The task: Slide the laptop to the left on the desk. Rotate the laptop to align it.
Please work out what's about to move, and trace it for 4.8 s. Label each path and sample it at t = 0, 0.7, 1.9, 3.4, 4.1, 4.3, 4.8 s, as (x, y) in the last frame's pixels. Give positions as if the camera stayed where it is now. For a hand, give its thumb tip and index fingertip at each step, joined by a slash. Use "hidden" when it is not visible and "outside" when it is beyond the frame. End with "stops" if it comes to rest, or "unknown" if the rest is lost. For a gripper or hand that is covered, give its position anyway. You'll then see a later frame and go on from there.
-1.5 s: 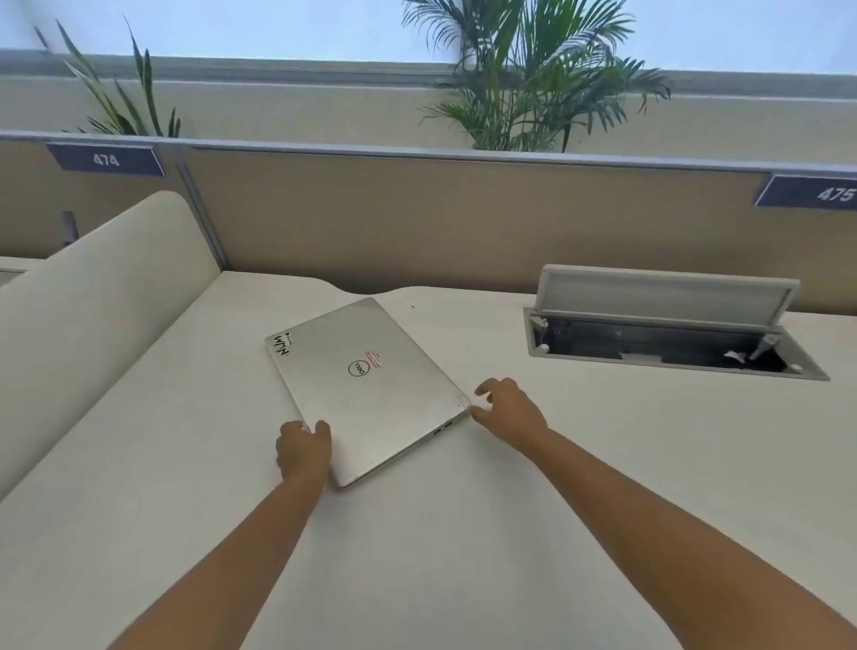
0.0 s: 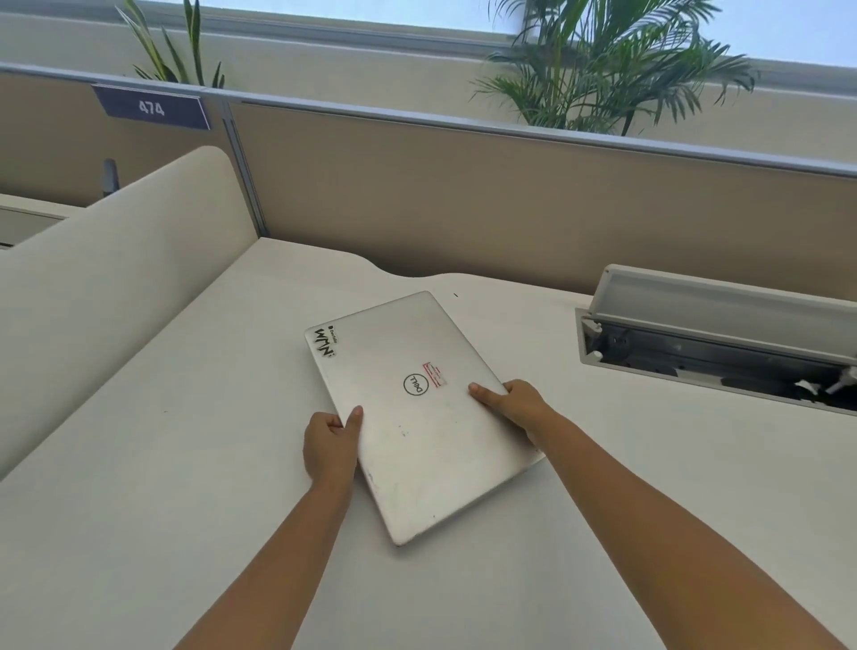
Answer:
silver Dell laptop: (419, 399) (492, 509) (566, 624) (578, 639) (566, 614) (559, 604) (559, 612)
left hand: (355, 407)/(342, 426) (413, 510)/(398, 534) (480, 627)/outside (459, 566)/(443, 612) (439, 464)/(426, 458) (427, 457)/(430, 447) (442, 446)/(424, 465)
right hand: (466, 384)/(485, 398) (552, 477)/(575, 498) (629, 568)/(655, 581) outside/(740, 649) outside outside outside

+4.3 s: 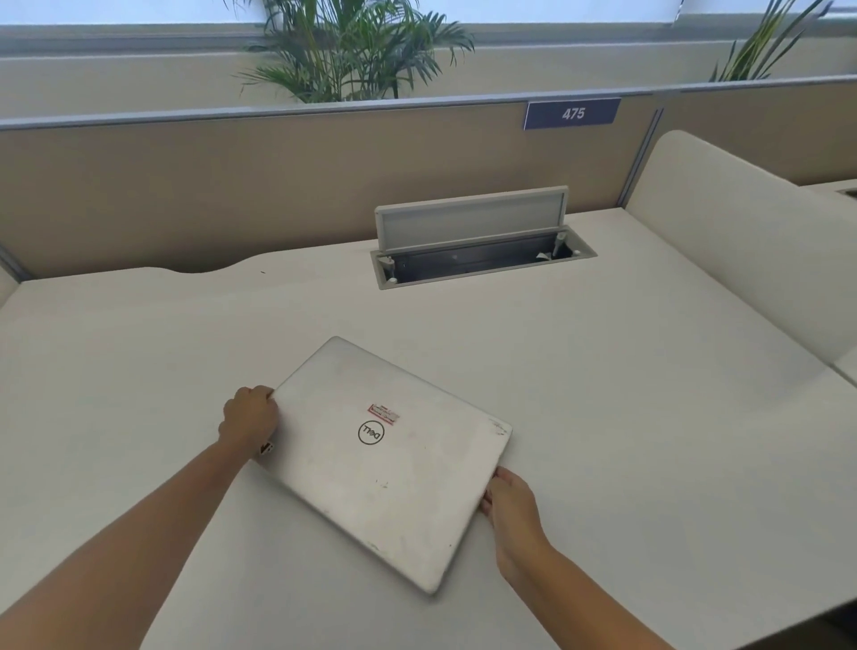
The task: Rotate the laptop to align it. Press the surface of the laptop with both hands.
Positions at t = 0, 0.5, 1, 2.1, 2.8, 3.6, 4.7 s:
silver Dell laptop: (379, 448) (377, 451) (376, 456) (380, 409) stops
left hand: (259, 402)/(266, 397) (270, 388)/(264, 412) (254, 418)/(238, 451) (268, 441)/(272, 464) (269, 436)/(272, 460) (269, 433)/(268, 454) (282, 455)/(266, 451)
right hand: (492, 494)/(475, 488) (483, 473)/(482, 470) (489, 441)/(489, 441) (449, 339)/(469, 358) (446, 345)/(456, 355) (454, 351)/(464, 357) (461, 378)/(453, 359)

